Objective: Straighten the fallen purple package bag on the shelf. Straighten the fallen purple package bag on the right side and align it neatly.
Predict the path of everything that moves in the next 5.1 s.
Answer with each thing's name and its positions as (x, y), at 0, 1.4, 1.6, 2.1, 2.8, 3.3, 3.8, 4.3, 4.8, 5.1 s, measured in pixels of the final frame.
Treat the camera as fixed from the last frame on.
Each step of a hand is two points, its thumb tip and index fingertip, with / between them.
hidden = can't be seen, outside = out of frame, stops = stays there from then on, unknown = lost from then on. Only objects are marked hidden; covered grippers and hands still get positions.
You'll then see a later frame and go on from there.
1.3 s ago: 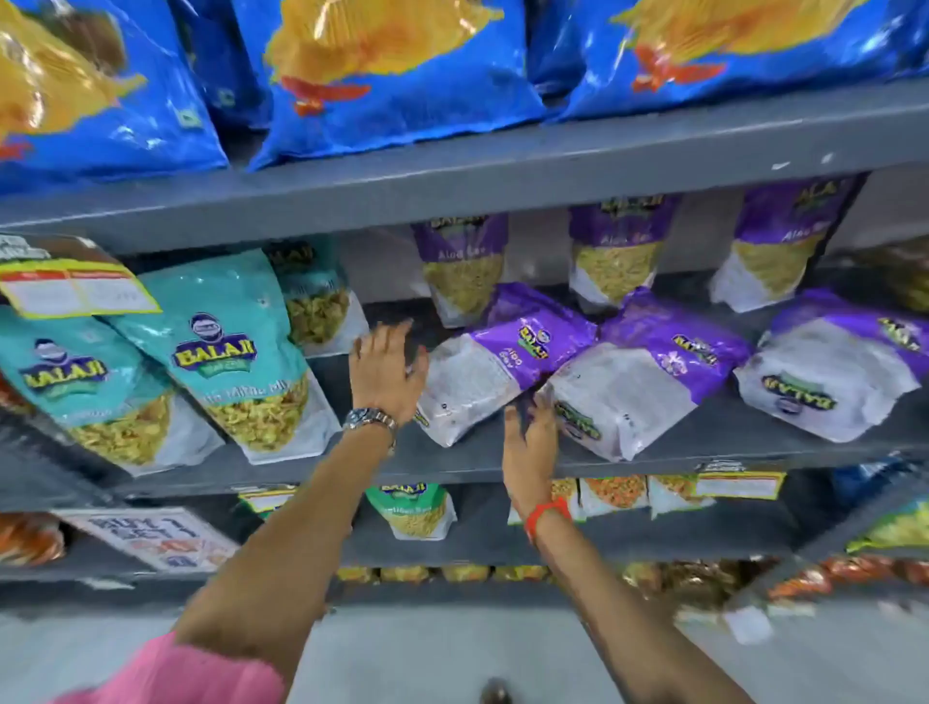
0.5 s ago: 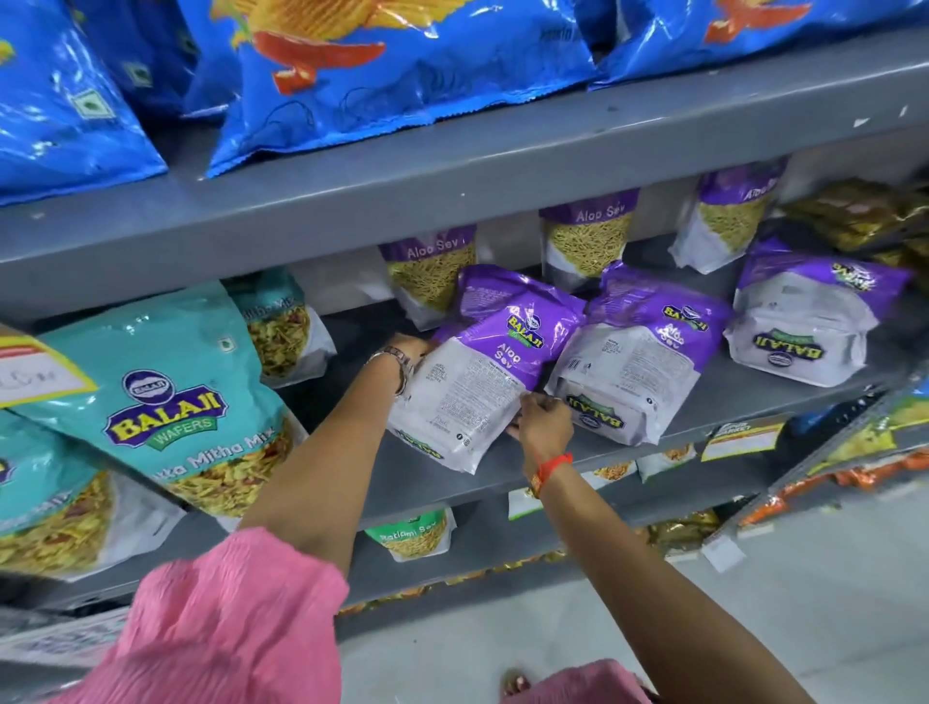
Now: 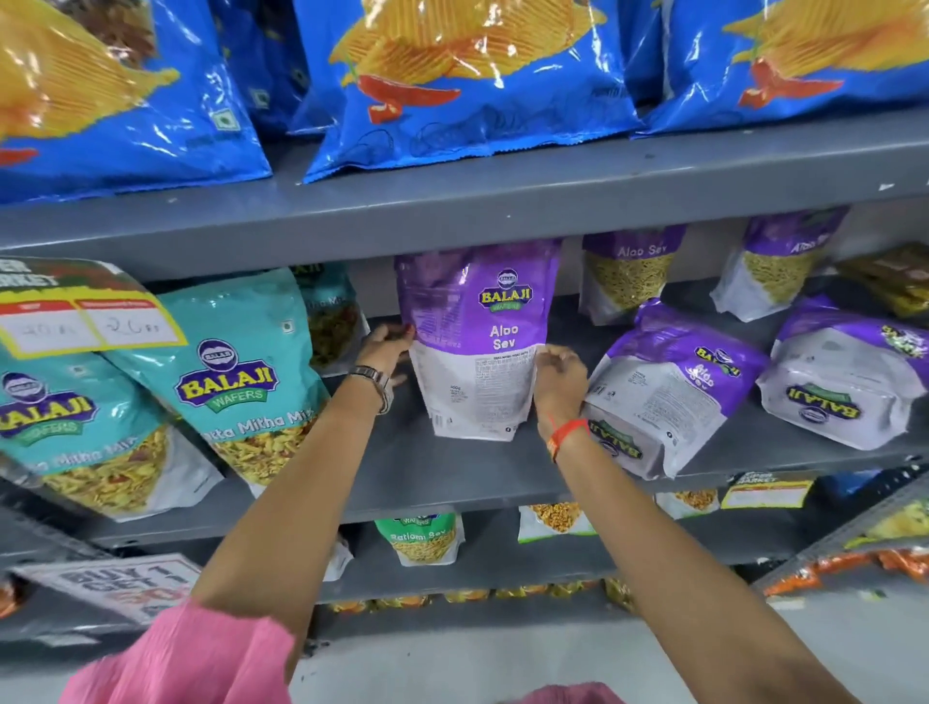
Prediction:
purple Balaji Aloo Sev bag: (479, 341) (470, 340) (458, 338) (440, 340) (440, 336) (447, 343) (455, 361) (448, 354) stops
left hand: (418, 333)/(412, 333) (486, 368)/(432, 328) (457, 352)/(422, 334) (386, 349)/(376, 353) (357, 337)/(362, 337) (397, 351)/(396, 348) (409, 363)/(402, 373) (605, 385)/(609, 355) (617, 363)/(623, 366) (627, 353)/(609, 360)
right hand: (544, 356)/(534, 353) (493, 390)/(475, 399) (496, 385)/(476, 390) (503, 297)/(496, 286) (503, 304)/(501, 307) (504, 330)/(490, 331) (515, 358)/(502, 363) (654, 351)/(665, 329) (729, 405)/(730, 403) (739, 396)/(727, 402)

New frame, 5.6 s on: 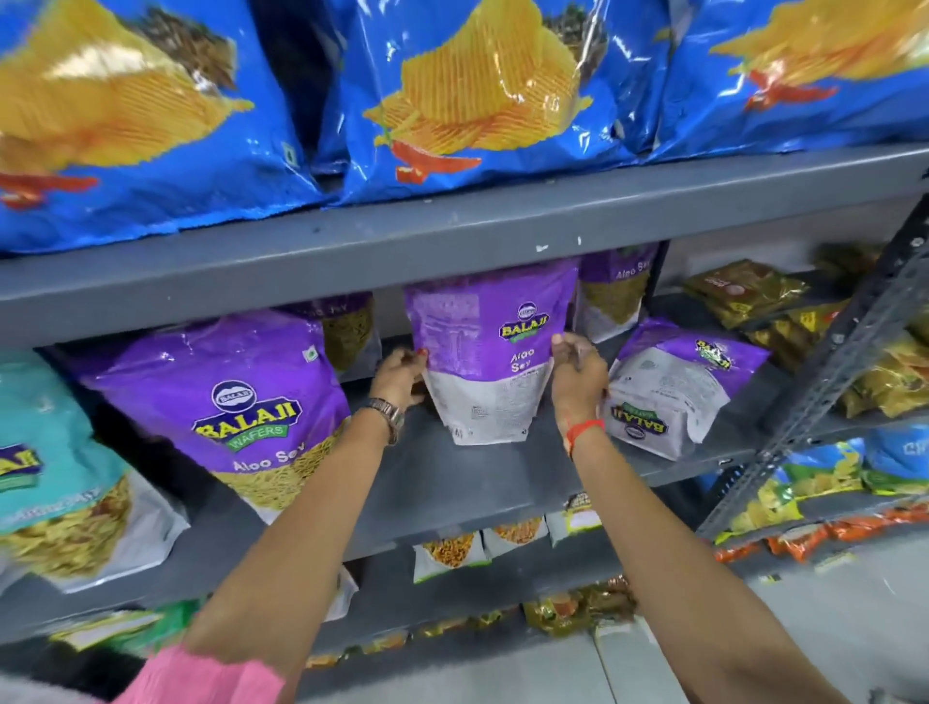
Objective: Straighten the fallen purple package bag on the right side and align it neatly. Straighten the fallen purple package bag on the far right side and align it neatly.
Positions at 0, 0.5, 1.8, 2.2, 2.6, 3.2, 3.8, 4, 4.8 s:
purple Balaji Aloo Sev bag: (489, 351) (483, 348) (461, 356) (463, 355) (466, 357) (452, 382) (445, 375) stops
purple Balaji Aloo Sev bag: (676, 386) (676, 386) (676, 386) (676, 386) (676, 386) (676, 386) (676, 386) (676, 386) (653, 386)
left hand: (426, 358)/(423, 357) (421, 358)/(419, 361) (391, 333)/(388, 331) (388, 332)/(388, 331) (423, 341)/(411, 359) (390, 384)/(387, 390) (561, 406)/(534, 375) (611, 370)/(605, 357) (625, 340)/(609, 349)
right hand: (556, 338)/(547, 341) (552, 335)/(541, 333) (521, 306)/(512, 297) (526, 300)/(527, 303) (520, 329)/(502, 335) (509, 364)/(487, 367) (649, 377)/(661, 353) (695, 387)/(722, 384) (740, 381)/(723, 395)

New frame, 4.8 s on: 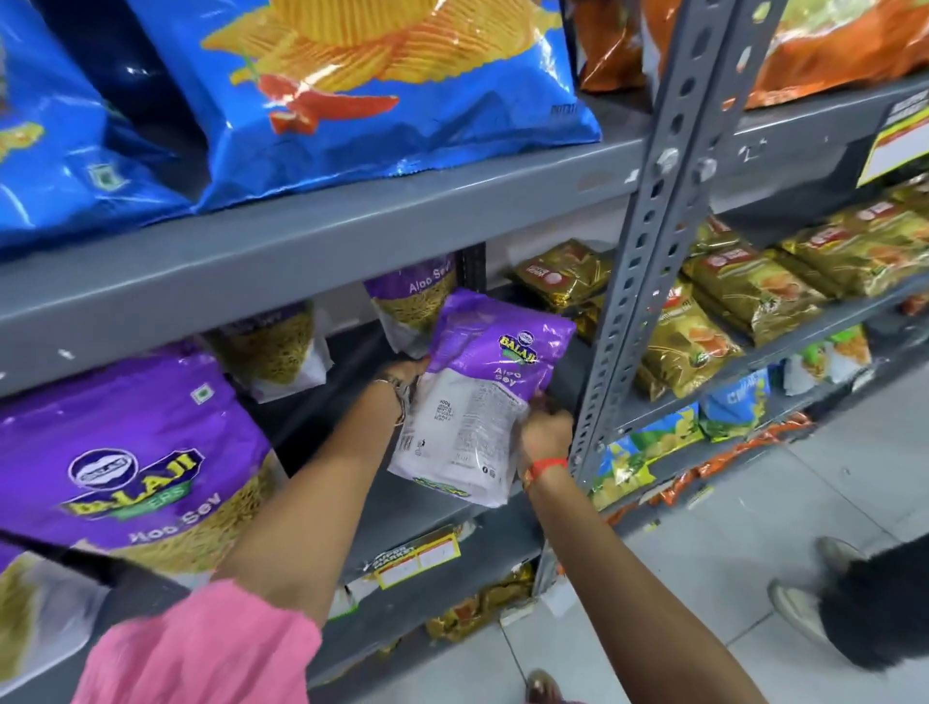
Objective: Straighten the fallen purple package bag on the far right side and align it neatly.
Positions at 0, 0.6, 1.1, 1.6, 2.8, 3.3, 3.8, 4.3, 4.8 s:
purple Balaji Aloo Sev bag: (479, 395) (402, 351) (395, 351) (385, 378) (371, 362) (372, 357) (382, 379) (381, 379) (442, 358)
left hand: (425, 361)/(419, 368) (322, 362)/(321, 357) (317, 367)/(311, 370) (410, 423)/(346, 364) (277, 374)/(283, 370) (259, 433)/(282, 411) (306, 427)/(323, 415) unknown
right hand: (539, 389)/(531, 402) (477, 347)/(472, 342) (473, 350)/(458, 344) (440, 423)/(426, 410) (430, 311)/(431, 311) (427, 329)/(410, 333) (445, 368)/(427, 366) (441, 407)/(439, 403) (493, 385)/(491, 389)

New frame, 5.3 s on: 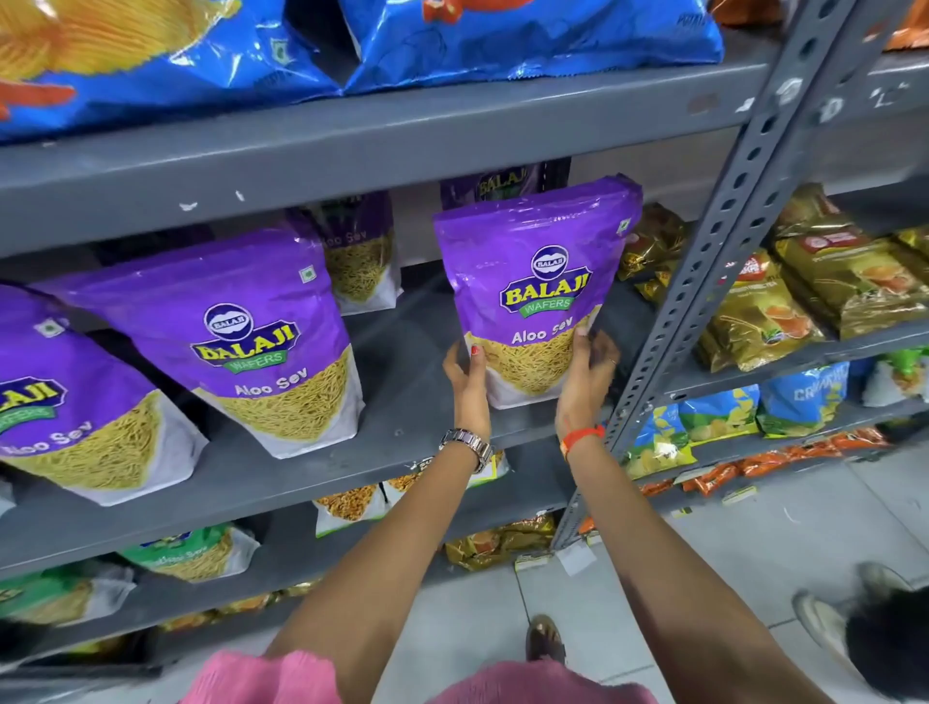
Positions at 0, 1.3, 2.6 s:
purple Balaji Aloo Sev bag: (65, 406) (65, 406) (47, 397)
purple Balaji Aloo Sev bag: (244, 343) (309, 346) (317, 344)
purple Balaji Aloo Sev bag: (537, 290) (559, 289) (559, 289)
left hand: (478, 348)/(462, 341) (291, 372)/(280, 377) outside/(1, 408)
right hand: (579, 327)/(588, 328) (371, 364)/(387, 360) (87, 381)/(127, 379)

